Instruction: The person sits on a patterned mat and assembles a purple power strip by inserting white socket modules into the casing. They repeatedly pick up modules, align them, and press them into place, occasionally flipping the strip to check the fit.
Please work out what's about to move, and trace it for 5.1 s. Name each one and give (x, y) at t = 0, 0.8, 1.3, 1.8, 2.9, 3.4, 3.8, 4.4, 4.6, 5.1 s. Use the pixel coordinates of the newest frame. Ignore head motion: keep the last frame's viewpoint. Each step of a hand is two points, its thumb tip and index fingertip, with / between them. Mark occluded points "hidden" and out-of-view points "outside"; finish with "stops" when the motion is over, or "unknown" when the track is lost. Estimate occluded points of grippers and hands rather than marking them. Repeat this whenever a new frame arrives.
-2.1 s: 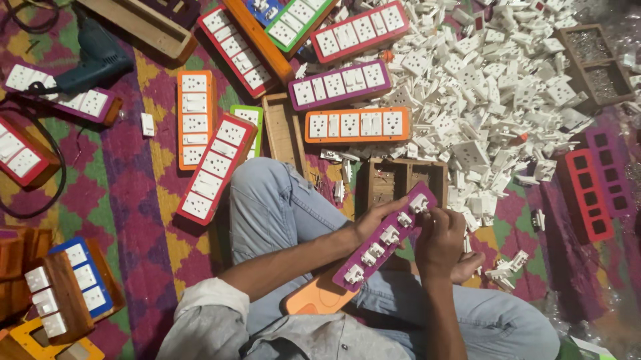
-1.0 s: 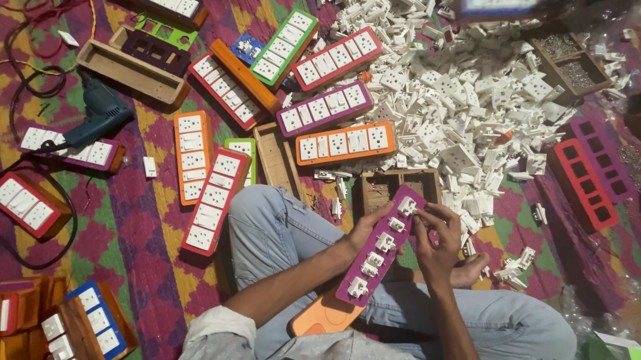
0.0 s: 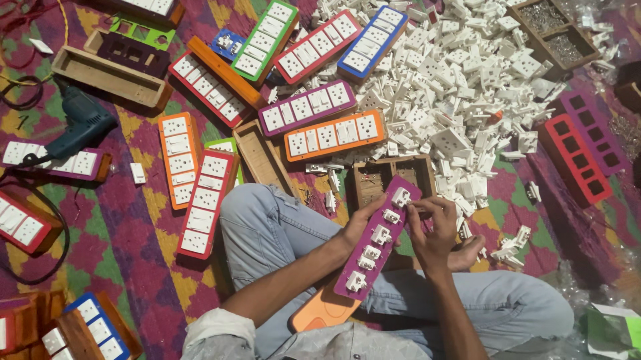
purple faceplate with white socket modules: (378, 238) (376, 236) (375, 236) (372, 239) (374, 236) (374, 235) (374, 236) (353, 203) (333, 191) (289, 175)
left hand: (381, 195)/(405, 212) (379, 192)/(404, 210) (378, 191)/(402, 213) (376, 196)/(400, 216) (375, 193)/(401, 214) (377, 193)/(401, 214) (377, 194)/(402, 215) (335, 159)/(371, 161) (304, 150)/(339, 142) (247, 142)/(276, 119)
right hand: (410, 207)/(416, 204) (408, 205)/(418, 200) (407, 204)/(412, 198) (408, 211)/(411, 198) (406, 208)/(412, 200) (406, 206)/(416, 198) (406, 207)/(414, 200) (501, 208)/(474, 193) (496, 211)/(471, 199) (592, 252)/(551, 213)

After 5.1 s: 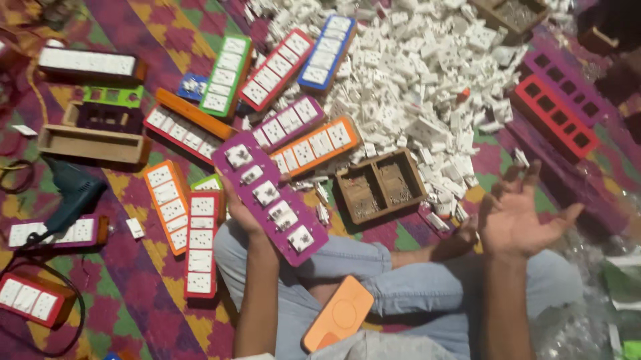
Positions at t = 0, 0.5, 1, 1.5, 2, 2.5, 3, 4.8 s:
purple faceplate with white socket modules: (269, 198) (287, 200) (294, 200) (297, 204) (340, 230) (352, 234) (346, 236) (352, 231)
left hand: (221, 177)/(244, 149) (240, 171)/(275, 145) (251, 172)/(284, 151) (264, 173)/(295, 159) (351, 198)/(341, 185) (350, 197)/(336, 178) (345, 193)/(342, 183) (343, 189)/(336, 180)
right hand: (581, 206)/(531, 176) (545, 196)/(497, 169) (515, 186)/(463, 164) (511, 193)/(464, 174) (381, 228)/(365, 206) (361, 236)/(349, 226) (367, 230)/(361, 226) unknown

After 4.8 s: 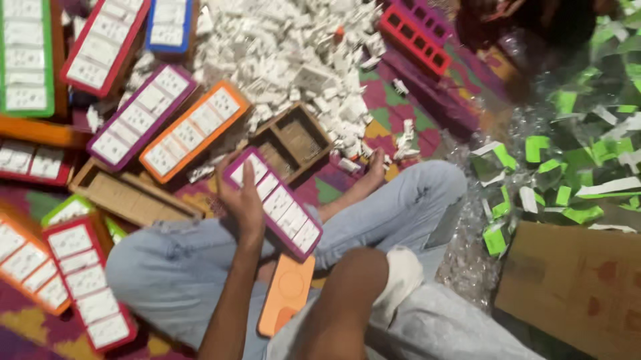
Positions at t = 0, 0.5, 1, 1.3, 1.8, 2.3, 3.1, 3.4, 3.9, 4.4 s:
purple faceplate with white socket modules: (272, 203) (274, 204) (277, 204) (277, 202) (273, 203) (282, 204) (287, 207) (289, 205) (289, 205) (295, 207)
left hand: (248, 162)/(237, 154) (250, 160)/(235, 149) (252, 160)/(239, 151) (253, 161)/(240, 153) (244, 160)/(237, 153) (257, 160)/(250, 152) (258, 159)/(246, 153) (265, 155)/(259, 150) (277, 161)/(270, 151) (289, 167)/(280, 155)

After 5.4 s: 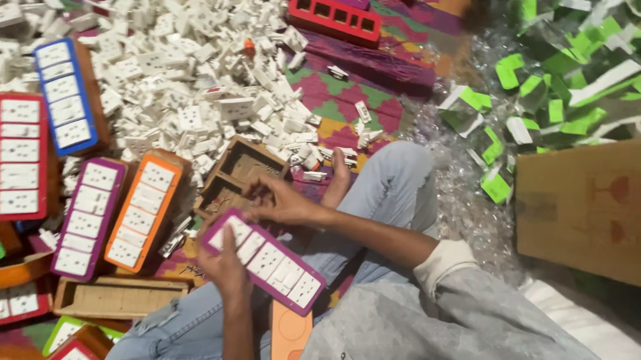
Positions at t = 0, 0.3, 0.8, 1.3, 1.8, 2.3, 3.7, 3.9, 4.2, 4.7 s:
purple faceplate with white socket modules: (264, 262) (240, 265) (248, 262) (278, 224) (295, 231) (303, 242) (279, 170) (272, 175) (276, 162) (235, 157)
left hand: (224, 226)/(211, 217) (187, 236)/(178, 225) (189, 235)/(176, 226) (248, 221)/(227, 200) (268, 234)/(246, 215) (274, 248)/(247, 221) (272, 206)/(250, 193) (267, 210)/(254, 195) (266, 206)/(257, 199) (234, 202)/(254, 198)
right hand: (247, 217)/(245, 188) (300, 225)/(285, 179) (265, 242)/(257, 238) (281, 225)/(268, 216) (307, 222)/(291, 217) (312, 222)/(302, 224) (296, 167)/(288, 153) (280, 170)/(271, 154) (270, 170)/(259, 153) (269, 189)/(256, 171)

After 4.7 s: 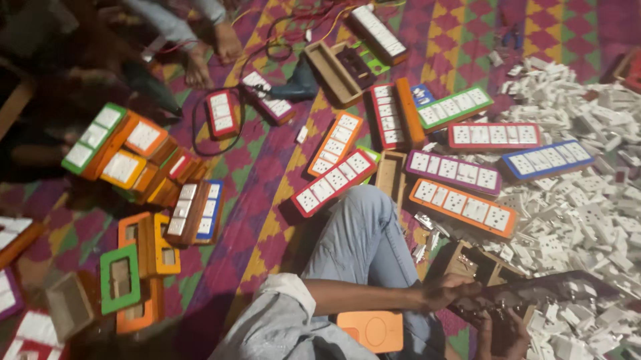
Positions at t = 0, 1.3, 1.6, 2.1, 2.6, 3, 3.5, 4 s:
purple faceplate with white socket modules: (531, 292) (529, 278) (521, 261) (521, 257) (504, 236) (502, 235) (506, 233) (508, 239)
left hand: (481, 286)/(475, 302) (471, 274)/(480, 293) (469, 260)/(479, 277) (467, 262)/(468, 274) (459, 246)/(472, 264) (458, 246)/(470, 260) (459, 248)/(466, 258) (458, 250)/(462, 256)
right hand: (487, 319)/(504, 308) (441, 336)/(431, 329) (435, 343)/(429, 343) (501, 313)/(515, 309) (477, 301)/(489, 299) (468, 294)/(472, 285) (448, 286)/(465, 276) (447, 281)/(459, 273)

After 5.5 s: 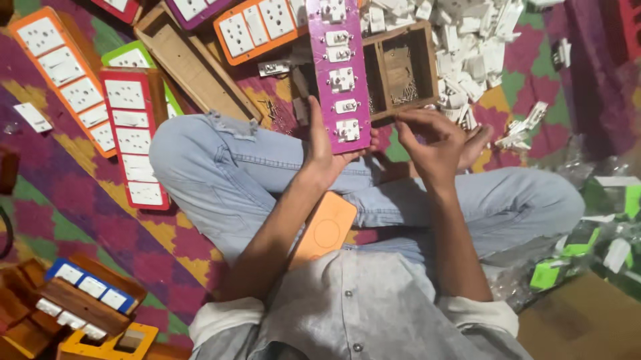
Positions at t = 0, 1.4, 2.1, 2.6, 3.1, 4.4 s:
purple faceplate with white socket modules: (338, 70) (334, 74) (328, 76) (324, 74) stops
left hand: (306, 98)/(366, 115) (306, 99)/(340, 98) (298, 96)/(333, 87) (300, 95)/(337, 90) (293, 96)/(330, 93) (295, 94)/(335, 93)
right hand: (399, 123)/(402, 112) (364, 137)/(365, 127) (357, 148)/(364, 122) (352, 146)/(362, 116) (353, 144)/(359, 115) (358, 141)/(359, 121)

